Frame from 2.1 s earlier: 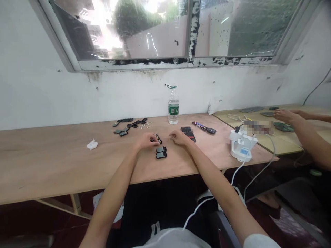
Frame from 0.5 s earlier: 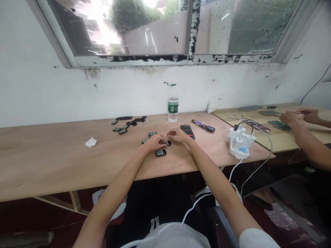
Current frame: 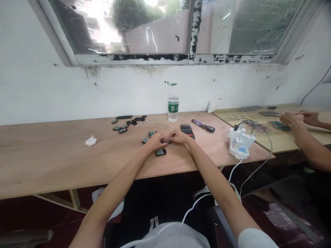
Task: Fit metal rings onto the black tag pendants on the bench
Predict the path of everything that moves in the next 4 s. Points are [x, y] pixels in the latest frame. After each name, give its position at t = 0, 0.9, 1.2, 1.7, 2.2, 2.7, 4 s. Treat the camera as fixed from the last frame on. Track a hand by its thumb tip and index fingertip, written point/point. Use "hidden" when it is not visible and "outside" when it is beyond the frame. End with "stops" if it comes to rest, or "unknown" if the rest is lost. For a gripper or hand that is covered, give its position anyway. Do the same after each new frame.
black tag pendant: [160, 152] [160, 152] [160, 151] [162, 132] [163, 133] [163, 132] [148, 135]
left hand: [167, 144]/[166, 144] [165, 143]/[165, 144] [162, 156]/[161, 152] [163, 133]/[163, 133] [166, 135]/[163, 135] [162, 134]/[161, 135] [150, 132]/[149, 132]
right hand: [167, 139]/[171, 141] [176, 136]/[172, 134] [172, 130]/[167, 128] [169, 126]/[169, 124] [166, 129]/[167, 129] [164, 135]/[163, 131] [162, 144]/[161, 140]

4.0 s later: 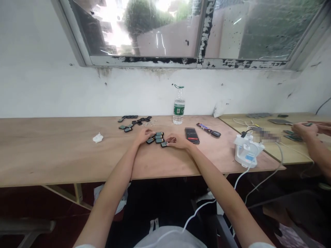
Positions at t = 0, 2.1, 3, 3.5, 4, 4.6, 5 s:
black tag pendant: [165, 144] [168, 150] stops
black tag pendant: [152, 136] hidden [155, 135] [163, 133] [164, 134] [162, 131] [155, 134]
black tag pendant: [159, 134] [166, 136] stops
left hand: [155, 132]/[153, 133] [166, 136]/[166, 136] [157, 138]/[156, 136] [164, 135]/[163, 135] [165, 136]/[164, 136] [162, 134]/[161, 133] [157, 136]/[155, 136]
right hand: [166, 145]/[165, 141] [171, 133]/[171, 132] [180, 126]/[179, 128] [166, 136]/[166, 132] [165, 136]/[168, 133] [171, 129]/[172, 128] [176, 134]/[175, 134]

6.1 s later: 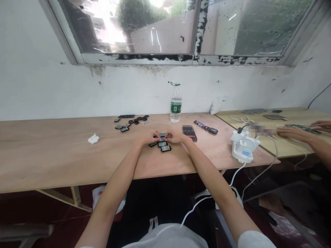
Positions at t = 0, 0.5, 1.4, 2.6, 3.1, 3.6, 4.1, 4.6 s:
left hand: [163, 141]/[160, 141] [162, 142]/[161, 142] [162, 141]/[161, 142] [163, 146]/[162, 145] [164, 146]/[163, 144] [164, 146]/[163, 144] [163, 142]/[162, 141] [166, 153]/[166, 150]
right hand: [166, 140]/[165, 140] [165, 141]/[165, 138] [165, 136]/[165, 135] [169, 141]/[166, 142] [168, 144]/[167, 143] [169, 137]/[168, 136] [179, 130]/[178, 130] [171, 146]/[171, 145]

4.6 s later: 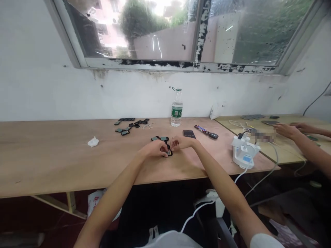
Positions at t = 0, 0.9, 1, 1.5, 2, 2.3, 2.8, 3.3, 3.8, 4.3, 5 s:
black tag pendant: hidden hidden hidden hidden hidden hidden hidden [154, 147] [155, 148] [161, 135] [163, 137]
left hand: [167, 157]/[167, 155] [167, 157]/[165, 156] [167, 157]/[164, 156] [167, 157]/[164, 156] [167, 156]/[164, 156] [166, 156]/[165, 156] [169, 156]/[167, 155] [155, 151]/[155, 150] [153, 150]/[151, 151] [160, 137]/[158, 137] [163, 140]/[161, 140]
right hand: [171, 151]/[171, 149] [171, 156]/[170, 152] [171, 155]/[170, 151] [171, 156]/[171, 152] [172, 156]/[172, 150] [170, 152]/[171, 150] [182, 134]/[183, 136] [183, 132]/[183, 134] [178, 135]/[178, 138] [161, 141]/[163, 134] [163, 141]/[166, 136]

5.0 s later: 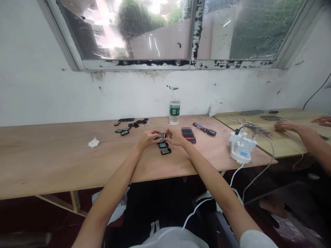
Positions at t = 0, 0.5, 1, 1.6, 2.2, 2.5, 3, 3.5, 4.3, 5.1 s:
black tag pendant: [161, 136] [157, 137] [152, 142] stops
left hand: [161, 139]/[160, 139] [159, 138]/[156, 138] [154, 145]/[151, 144] [155, 146]/[152, 145] [159, 136]/[159, 138] [164, 138]/[165, 139] [163, 137]/[164, 137] [164, 137]/[164, 136] [164, 135]/[165, 134] [165, 135]/[166, 133]
right hand: [162, 139]/[165, 135] [166, 132]/[168, 133] [171, 141]/[169, 141] [174, 136]/[170, 136] [174, 136]/[170, 137] [172, 136]/[170, 134] [172, 135]/[169, 136] [172, 137]/[171, 136] [166, 130]/[167, 131] [168, 135]/[166, 133]

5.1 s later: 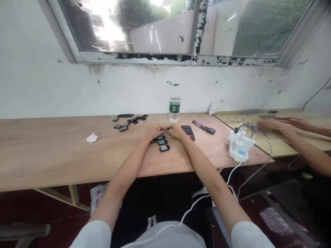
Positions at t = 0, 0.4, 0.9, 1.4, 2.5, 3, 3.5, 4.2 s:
black tag pendant: hidden [153, 133] [154, 133] [160, 129] [154, 130] [155, 132] hidden hidden
black tag pendant: [161, 138] [161, 138] [161, 138] [161, 138] [161, 138] [161, 138] [162, 136] [161, 130]
left hand: [164, 131]/[166, 130] [156, 131]/[157, 130] [155, 137]/[154, 136] [159, 131]/[160, 130] [155, 132]/[153, 134] [160, 134]/[159, 136] [163, 139]/[161, 139] [160, 132]/[163, 127]
right hand: [167, 131]/[165, 129] [171, 130]/[169, 129] [171, 135]/[168, 135] [163, 125]/[164, 126] [176, 129]/[173, 128] unknown

